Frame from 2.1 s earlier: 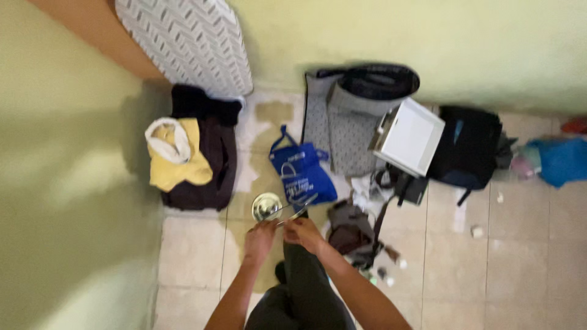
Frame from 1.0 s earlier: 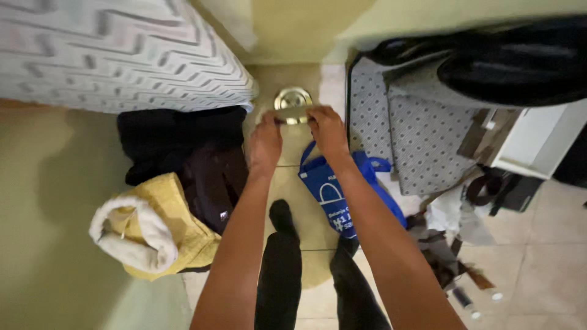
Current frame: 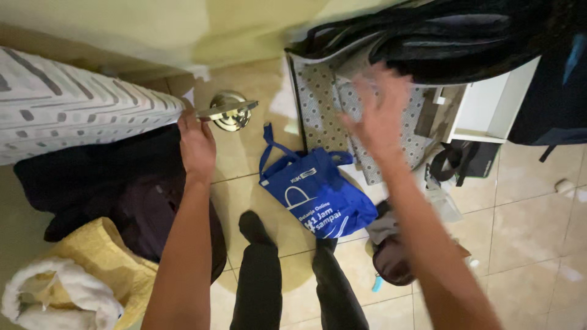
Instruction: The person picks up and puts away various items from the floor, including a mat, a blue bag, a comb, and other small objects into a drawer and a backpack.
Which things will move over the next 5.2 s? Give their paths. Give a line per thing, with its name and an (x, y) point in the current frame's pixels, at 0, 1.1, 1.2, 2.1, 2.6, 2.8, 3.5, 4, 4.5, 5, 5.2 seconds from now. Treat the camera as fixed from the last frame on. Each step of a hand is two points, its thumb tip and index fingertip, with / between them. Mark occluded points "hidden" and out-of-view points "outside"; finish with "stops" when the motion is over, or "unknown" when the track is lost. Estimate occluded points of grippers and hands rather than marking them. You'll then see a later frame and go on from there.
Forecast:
chrome standing mirror: (228, 111) (189, 102) stops
folded gray patterned mat: (385, 92) (340, 155) (338, 176) (328, 147) (334, 136) (316, 115) (312, 115) (307, 115) (288, 102) (273, 80) (251, 107)
white wooden drawer: (477, 105) (477, 105) (477, 105) (477, 105) (477, 105) (477, 105) (477, 105) (418, 131) (410, 133) (371, 121) (383, 122)
left hand: (203, 122)/(193, 106) (308, 179)/(278, 147) (319, 189)/(297, 139) (318, 186)/(317, 174) (286, 136)/(263, 128) (298, 125)/(283, 105) (301, 159)/(302, 141) (297, 158)/(301, 140) (288, 158)/(289, 141) (286, 160)/(262, 139) (308, 148)/(291, 118)
right hand: (338, 119)/(358, 77) (345, 207)/(339, 192) (348, 226)/(340, 210) (341, 187)/(381, 195) (345, 175)/(351, 176) (326, 145)/(330, 149) (401, 144)/(388, 144) (407, 132)/(402, 134) (386, 207)/(393, 203) (328, 201)/(340, 197) (330, 191)/(351, 191)

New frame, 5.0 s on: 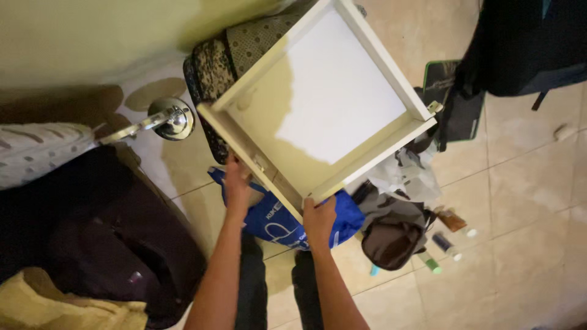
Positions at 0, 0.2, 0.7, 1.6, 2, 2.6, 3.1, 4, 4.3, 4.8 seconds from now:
folded gray patterned mat: (225, 69) (209, 102) stops
white wooden drawer: (316, 105) (329, 105) (341, 105) (313, 94) stops
blue tote bag: (289, 218) (289, 218) (289, 218) (301, 266) outside outside hidden hidden outside outside
white lotion bottle: hidden hidden hidden (252, 264) outside hidden hidden hidden outside hidden
left hand: (253, 160)/(221, 142) (273, 142)/(244, 113) (277, 116)/(254, 89) (245, 268)/(245, 266) outside outside unknown
right hand: (308, 196)/(322, 188) (309, 185)/(335, 178) (352, 127)/(371, 115) (319, 304)/(317, 289) outside outside unknown

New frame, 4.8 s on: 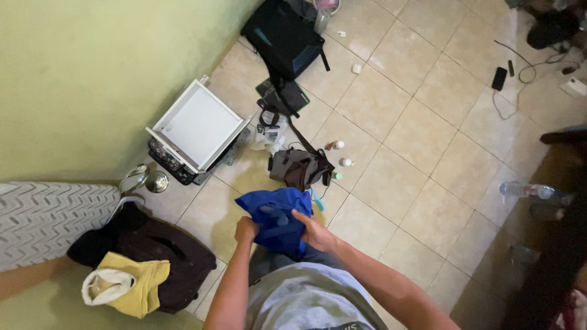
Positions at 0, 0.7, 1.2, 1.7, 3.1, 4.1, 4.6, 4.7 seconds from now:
blue tote bag: (277, 218) (276, 223) (282, 213) (267, 202) (259, 219) (263, 217) (264, 212) (264, 211)
round hairbrush with red handle: hidden hidden hidden hidden (277, 170) (279, 205) hidden hidden
left hand: (258, 221)/(246, 218) (248, 227)/(254, 222) (252, 225)/(258, 223) (255, 213)/(249, 212) (254, 221)/(236, 212) (256, 221)/(247, 204) (255, 215)/(246, 200) (254, 212)/(246, 197)
right hand: (295, 212)/(285, 213) (308, 216)/(306, 220) (308, 206)/(304, 207) (289, 195)/(287, 195) (277, 182)/(274, 178) (290, 195)/(291, 194) (287, 204)/(284, 202) (299, 185)/(296, 181)

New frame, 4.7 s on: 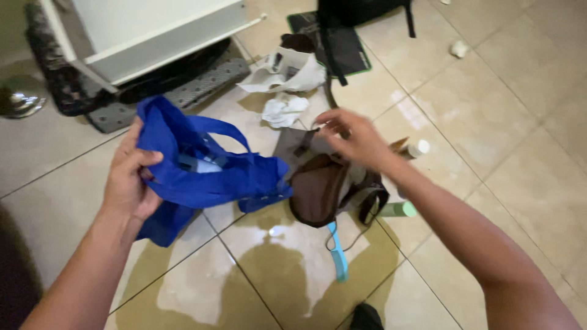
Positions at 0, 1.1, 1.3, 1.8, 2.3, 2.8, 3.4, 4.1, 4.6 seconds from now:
blue tote bag: (202, 174) (261, 164) (248, 163) (250, 155) (257, 155) (263, 157) (236, 169) (246, 159) (249, 160)
orange tube with white cap: (398, 145) (305, 109) (251, 152) hidden hidden hidden hidden hidden hidden
brownish bottle with white cap: (414, 149) (414, 149) (414, 149) (414, 149) (414, 149) (398, 151) (247, 141) hidden hidden
green bottle: (398, 210) (398, 210) (398, 210) (398, 210) (398, 210) (398, 210) (398, 210) (386, 208) (377, 206)
left hand: (164, 159)/(162, 113) (224, 124)/(225, 109) (211, 122)/(209, 109) (214, 124)/(216, 110) (241, 121)/(228, 113) (252, 130)/(243, 96) (217, 146)/(221, 107) (218, 143)/(213, 103) (225, 143)/(228, 103)
right hand: (323, 138)/(320, 126) (339, 124)/(343, 114) (276, 165)/(276, 156) (250, 166)/(240, 161) (392, 154)/(407, 127) (398, 153)/(413, 137) (244, 158)/(251, 126) (301, 160)/(299, 151) (377, 210)/(381, 195)

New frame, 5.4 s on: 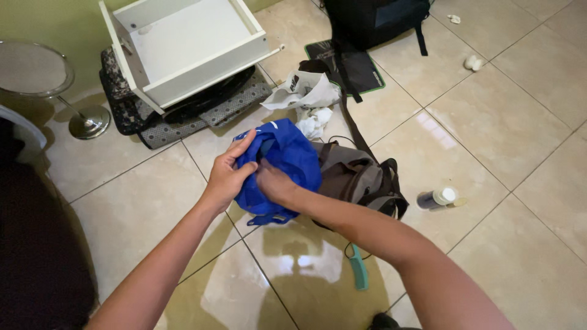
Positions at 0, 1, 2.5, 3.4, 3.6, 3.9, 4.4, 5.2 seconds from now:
blue tote bag: (278, 170) (286, 179) (305, 159) (289, 175) (292, 176) (279, 176) (284, 178) (273, 186)
small yellowish tube: (453, 204) (453, 204) (453, 204) (309, 176) hidden hidden hidden hidden
left hand: (256, 167)/(255, 129) (265, 158)/(262, 122) (317, 144)/(310, 109) (289, 159)/(283, 124) (270, 167)/(263, 132) (253, 162)/(237, 129) (260, 161)/(247, 131) (249, 166)/(256, 165)
right hand: (259, 179)/(254, 169) (431, 191)/(434, 184) (420, 188)/(421, 170) (320, 178)/(324, 176) (274, 183)/(273, 176) (297, 221)/(300, 216) (324, 236)/(334, 233) (332, 168)/(313, 175)

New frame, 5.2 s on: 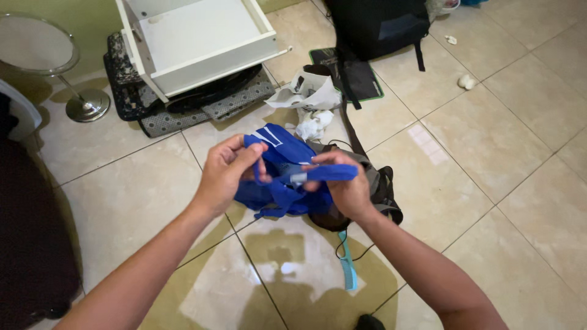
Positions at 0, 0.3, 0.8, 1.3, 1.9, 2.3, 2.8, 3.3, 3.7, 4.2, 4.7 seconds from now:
blue tote bag: (280, 174) (292, 168) (287, 173) (286, 172) (283, 175) (278, 170) (277, 171) (277, 169) (285, 170) (289, 167) (274, 170)
light blue comb: (347, 262) (347, 262) (349, 267) (357, 273) (310, 211) (294, 185) (269, 182) hidden hidden hidden hidden
left hand: (260, 151)/(265, 151) (262, 168)/(261, 142) (263, 173)/(254, 190) (260, 177)/(254, 191) (269, 196)/(238, 156) (264, 194)/(236, 160) (252, 180)/(243, 168) (216, 144)/(221, 157) (240, 141)/(255, 144) (229, 126)/(241, 115) (281, 140)/(285, 129)
right hand: (338, 161)/(319, 167) (327, 190)/(336, 173) (337, 242)/(339, 236) (340, 240)/(341, 240) (343, 204)/(343, 201) (315, 189)/(319, 179) (307, 203)/(309, 188) (328, 204)/(321, 199) (362, 162)/(352, 165) (311, 196)/(301, 180) (309, 178)/(304, 152)

